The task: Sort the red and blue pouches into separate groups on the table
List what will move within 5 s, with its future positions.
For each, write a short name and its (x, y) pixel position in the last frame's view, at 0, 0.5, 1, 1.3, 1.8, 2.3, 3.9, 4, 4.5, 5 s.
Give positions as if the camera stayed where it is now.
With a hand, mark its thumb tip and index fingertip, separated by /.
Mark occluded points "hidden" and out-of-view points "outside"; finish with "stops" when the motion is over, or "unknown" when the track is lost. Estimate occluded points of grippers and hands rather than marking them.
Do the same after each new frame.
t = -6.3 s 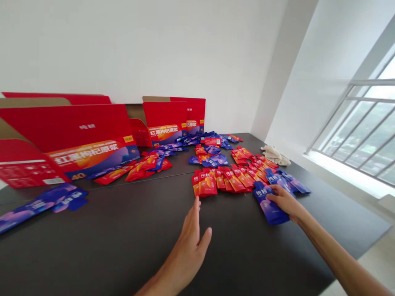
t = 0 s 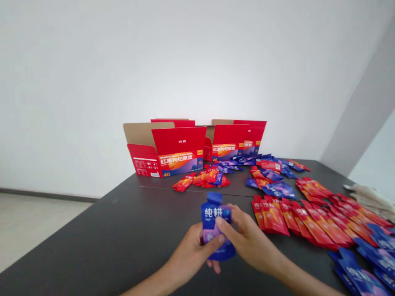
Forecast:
blue pouch stack: (217, 230) (196, 215) (204, 219) (218, 236) (299, 278) (349, 279) hidden hidden hidden hidden
blue pouch: (218, 178) (219, 185) (221, 194) hidden hidden hidden hidden hidden hidden hidden
blue pouch stack: hidden hidden hidden hidden hidden hidden hidden (243, 180) (207, 201) (205, 199)
left hand: (224, 232)/(226, 235) (205, 216)/(202, 218) (203, 212)/(206, 208) (214, 226)/(213, 214) (277, 264)/(261, 241) (264, 267)/(256, 243) (199, 187)/(203, 185) (206, 187)/(210, 182) (217, 193)/(216, 195) (207, 187)/(211, 191)

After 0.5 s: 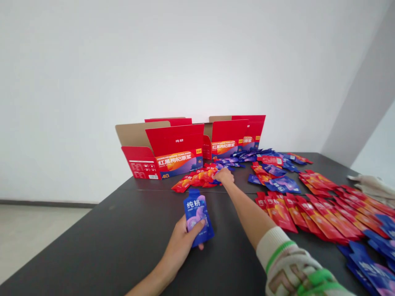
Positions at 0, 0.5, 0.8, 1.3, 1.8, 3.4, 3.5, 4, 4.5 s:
blue pouch stack: (198, 219) (206, 223) (222, 242) (315, 283) (363, 276) hidden hidden hidden hidden
blue pouch: (220, 187) (222, 196) hidden hidden hidden hidden hidden hidden hidden
blue pouch stack: hidden hidden hidden hidden hidden hidden (245, 179) (209, 203) (207, 201)
left hand: (207, 220)/(204, 222) (205, 216)/(208, 210) (218, 231)/(216, 217) (289, 271)/(270, 243) (274, 272)/(264, 245) (199, 189)/(203, 187) (206, 188)/(211, 183) (218, 194)/(217, 196) (207, 188)/(212, 191)

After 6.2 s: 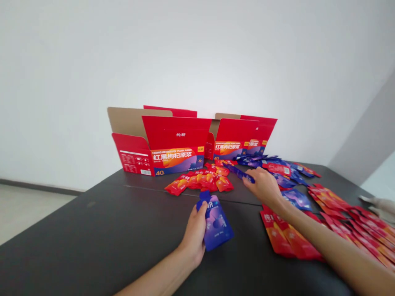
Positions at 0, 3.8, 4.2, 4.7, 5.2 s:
blue pouch stack: (215, 220) (246, 232) (250, 237) (245, 230) (258, 235)
left hand: (210, 203)/(211, 202) (241, 209)/(254, 217) (257, 228)/(256, 219) (253, 223)/(251, 215) (261, 220)/(258, 217)

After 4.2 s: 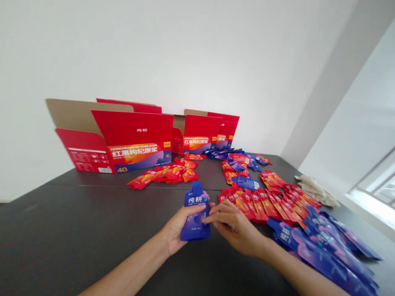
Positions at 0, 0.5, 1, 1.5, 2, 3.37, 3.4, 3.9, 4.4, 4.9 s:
blue pouch stack: (196, 214) (197, 211) (206, 212) (230, 239) (289, 262) (291, 256) (291, 256) hidden hidden hidden
blue pouch stack: hidden hidden hidden hidden (255, 179) (251, 174) (252, 170) (218, 216) (189, 215) (189, 209)
left hand: (206, 207)/(208, 201) (205, 204)/(206, 199) (209, 201)/(210, 199) (235, 221)/(225, 216) (276, 238)/(261, 220) (196, 236)/(201, 217) (197, 237)/(202, 217) (224, 228)/(220, 203) (196, 201)/(195, 207) (187, 195)/(193, 198)

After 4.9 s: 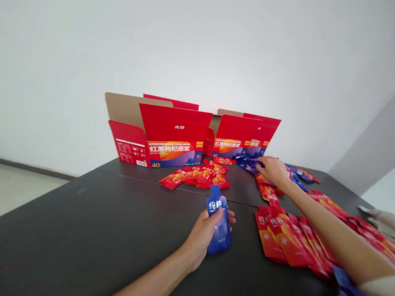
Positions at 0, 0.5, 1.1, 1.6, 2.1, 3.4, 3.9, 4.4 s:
blue pouch stack: (218, 220) (219, 234) (221, 239) (225, 229) (258, 257) outside outside hidden
blue pouch stack: hidden hidden hidden hidden hidden (294, 188) (271, 188) (249, 189)
left hand: (224, 208)/(229, 211) (234, 223)/(235, 222) (230, 213)/(229, 216) (234, 208)/(236, 218) (308, 276)/(305, 269) outside/(272, 258) unknown
right hand: (257, 166)/(257, 165) (228, 286)/(228, 267) (244, 169)/(246, 164) (241, 228)/(238, 213) outside outside/(392, 255) unknown

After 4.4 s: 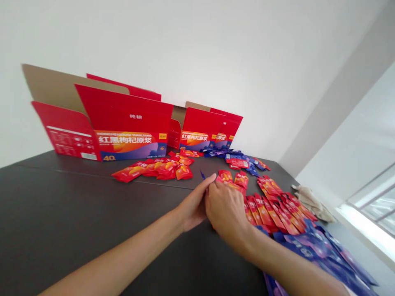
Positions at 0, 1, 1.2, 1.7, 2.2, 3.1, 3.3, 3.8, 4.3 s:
blue pouch stack: (204, 178) (197, 207) (198, 207) (196, 197) (195, 199) (202, 205) (202, 212) (209, 231) (216, 269)
blue pouch: hidden hidden hidden hidden (206, 150) (207, 182) (215, 190) (262, 240) (283, 270)
left hand: (213, 177)/(222, 186) (198, 186)/(205, 188) (198, 186)/(204, 188) (189, 174)/(199, 183) (196, 192)/(196, 187) (193, 181)/(204, 192) (201, 188)/(207, 199) (214, 217)/(219, 220) (227, 247)/(233, 251)

